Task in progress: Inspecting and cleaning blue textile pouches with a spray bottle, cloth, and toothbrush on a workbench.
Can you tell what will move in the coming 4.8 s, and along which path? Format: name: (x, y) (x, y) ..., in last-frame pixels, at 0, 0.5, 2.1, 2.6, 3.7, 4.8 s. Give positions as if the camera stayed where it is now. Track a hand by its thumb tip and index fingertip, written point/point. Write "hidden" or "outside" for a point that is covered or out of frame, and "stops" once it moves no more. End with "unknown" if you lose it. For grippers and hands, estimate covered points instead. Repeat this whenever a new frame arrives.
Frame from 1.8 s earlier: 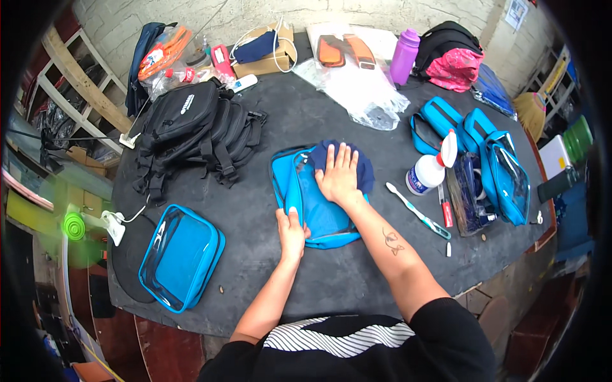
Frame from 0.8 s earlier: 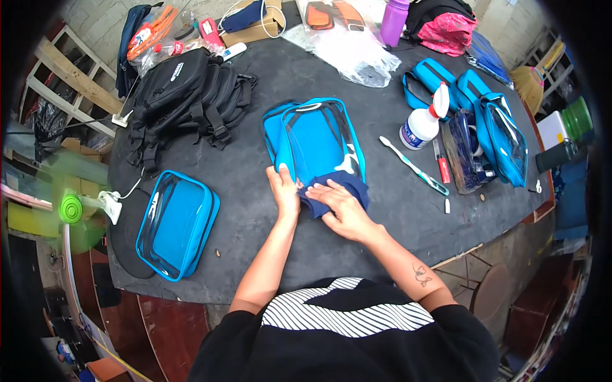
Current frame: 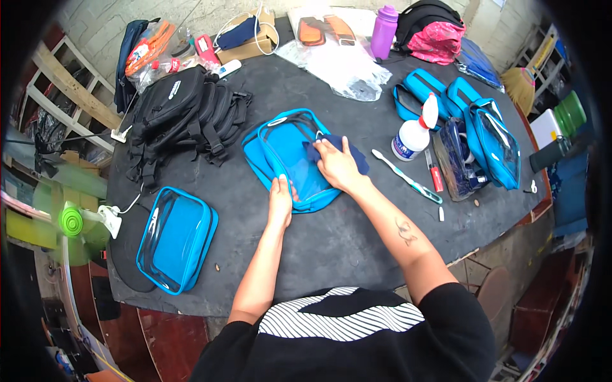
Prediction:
blue zippered pouch with clear window: (292, 159) (302, 152) (291, 175) (322, 148) (327, 163) (302, 194)
navy blue cloth: (339, 155) (383, 123) stops
left hand: (281, 174)/(289, 182) (269, 158)/(282, 159) (293, 152)/(331, 138) (257, 135)/(276, 130) (285, 134)/(292, 127) (314, 197)/(311, 193)
right hand: (321, 160)/(318, 143) (358, 142)/(364, 145) (341, 118)/(339, 125) (389, 112)/(368, 106) (388, 144)/(372, 141) (380, 194)/(386, 187)

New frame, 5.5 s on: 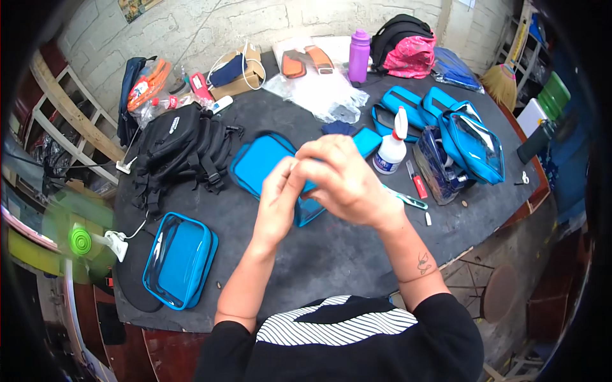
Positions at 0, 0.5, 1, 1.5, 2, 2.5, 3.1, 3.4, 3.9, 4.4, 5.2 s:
blue zippered pouch with clear window: (287, 177) (303, 172) (297, 186) (295, 196) (304, 181) (290, 191) (305, 157) (317, 168) (302, 167) (322, 164) (308, 159)
left hand: (298, 167)/(308, 174) (279, 161)/(277, 156) (230, 200)/(309, 176) (252, 179)/(298, 174) (302, 167)/(287, 177) (239, 146)/(250, 151) (245, 144)/(261, 141) (271, 137)/(282, 153) (255, 138)/(265, 161) (269, 165)/(293, 159) (259, 152)/(272, 142)
right hand: (310, 193)/(303, 163) (329, 186)/(341, 137) (335, 150)/(333, 159) (334, 153)/(339, 159) (326, 161)/(346, 157) (338, 190)/(327, 177) (361, 104)/(329, 112) (353, 110)/(342, 113) (341, 135)/(338, 140) (369, 107)/(351, 111) (352, 129)/(330, 127)

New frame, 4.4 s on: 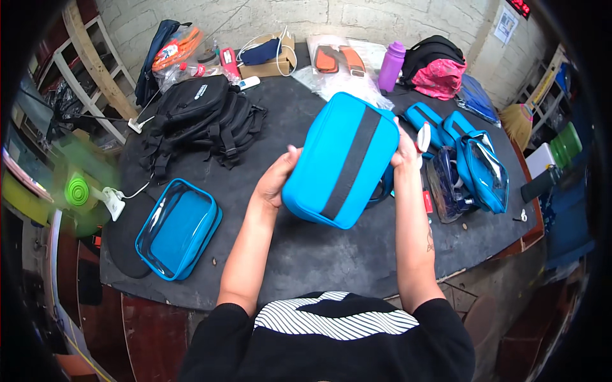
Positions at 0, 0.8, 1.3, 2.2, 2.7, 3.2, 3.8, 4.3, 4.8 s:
blue zippered pouch with clear window: (341, 160) (331, 152) (327, 159) (331, 166) (334, 185) (349, 144) (346, 168) (319, 181) (305, 171)
left hand: (294, 150)/(317, 149) (285, 136)/(298, 129) (249, 141)/(294, 138) (327, 213)/(327, 151) (306, 170)/(300, 160) (318, 153)/(306, 126) (305, 146)/(304, 137) (282, 171)/(285, 165) (371, 202)/(365, 167)
right hand: (394, 116)/(376, 116) (378, 132)/(356, 126) (381, 177)/(364, 157) (378, 130)/(379, 132) (330, 165)/(335, 168) (345, 124)/(356, 128) (320, 141)/(330, 146) (357, 139)/(360, 149) (367, 153)/(362, 140)

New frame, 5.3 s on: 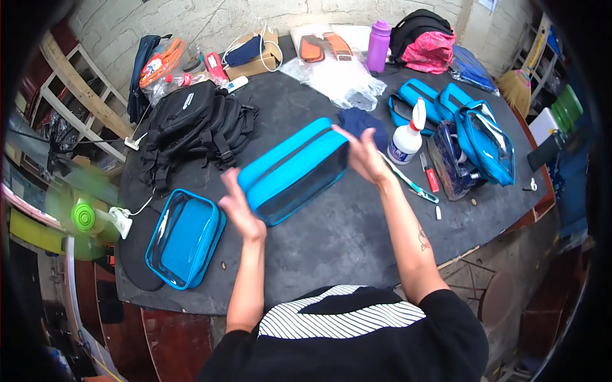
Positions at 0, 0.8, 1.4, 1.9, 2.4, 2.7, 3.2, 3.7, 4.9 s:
blue zippered pouch with clear window: (293, 172) (306, 153) (306, 151) (321, 156) (314, 157) (324, 163) (326, 163) (309, 148) (311, 140)
green thread snips: (427, 196) (427, 196) (427, 196) (427, 196) (425, 195) (432, 162) (360, 175) (396, 184) (396, 184)
left hand: (224, 200)/(227, 172) (272, 173)/(275, 153) (280, 187)/(238, 142) (297, 188)/(269, 146) (302, 195)/(285, 164) (320, 206)/(303, 173) (325, 208)/(308, 174) (301, 180)/(281, 154) (300, 192)/(279, 176)
right hand: (370, 129)/(332, 129) (346, 142)/(341, 127) (306, 149)/(308, 135) (342, 151)/(345, 147) (431, 202)/(433, 197) (444, 175)/(444, 166) (358, 182)/(363, 173) (412, 156)/(421, 149) (275, 188)/(277, 180)

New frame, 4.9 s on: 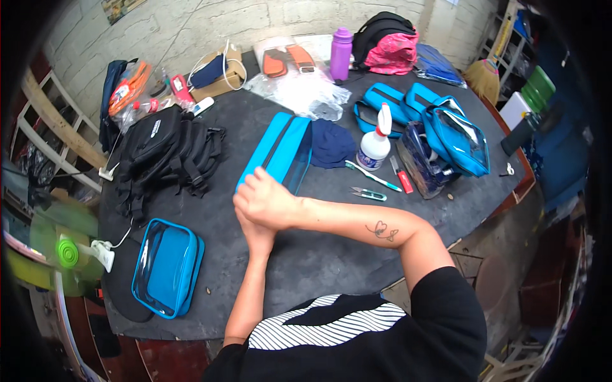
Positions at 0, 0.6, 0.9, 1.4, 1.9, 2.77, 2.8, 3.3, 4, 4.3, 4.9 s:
blue zippered pouch with clear window: (279, 158) (278, 166) (282, 161) (284, 158) (292, 160) (298, 168) (294, 170) (295, 170) (301, 169) (296, 171) (301, 176)
white spray bottle: (375, 144) (374, 144) (367, 152) (330, 190) (379, 144) stops
white and teal toothbrush: (375, 178) (375, 178) (375, 178) (375, 178) (375, 178) (324, 193) (320, 199) (318, 200) (346, 159) (347, 145) (319, 161)
left hand: (273, 211)/(250, 196) (275, 186)/(262, 175) (274, 173)/(262, 158) (283, 175)/(265, 148) (283, 180)/(271, 146) (288, 202)/(271, 162) (287, 203)/(269, 164) (285, 207)/(262, 167) (303, 206)/(273, 167) (302, 208)/(266, 171) (306, 214)/(271, 178)
right hand: (247, 210)/(248, 203) (371, 126)/(389, 112) (355, 132)/(356, 116) (299, 175)/(298, 164) (378, 128)/(396, 112) (326, 205)/(306, 185) (326, 209)/(307, 189) (322, 208)/(308, 189) (349, 165)/(349, 168) (340, 156)/(349, 155) (306, 200)/(319, 175)

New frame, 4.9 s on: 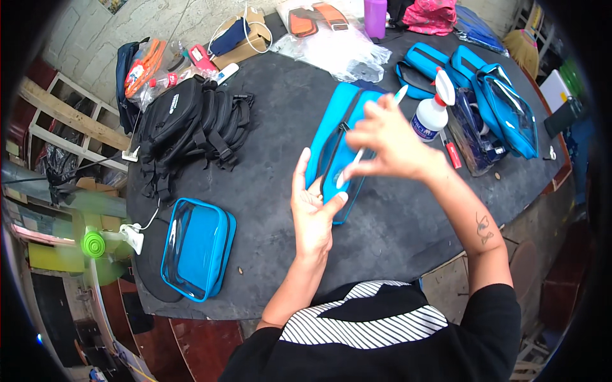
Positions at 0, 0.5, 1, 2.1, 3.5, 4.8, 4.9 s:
blue zippered pouch with clear window: (342, 149) (345, 149) (352, 149) (339, 146) (338, 131) stops
white and teal toothbrush: (370, 138) (375, 131) (367, 148) (407, 159) (347, 165) (406, 188) (395, 189)
left hand: (348, 194)/(307, 151) (350, 195)/(310, 153) (351, 198)/(316, 155) (336, 182)/(297, 142) (318, 160)/(314, 127) (293, 138)/(295, 129) (287, 138)/(289, 131)
right hand: (348, 178)/(364, 149) (356, 165)/(373, 140) (351, 190)/(364, 162) (411, 172)/(392, 139) (342, 170)/(324, 133) (403, 186)/(405, 169) (396, 191)/(395, 175)

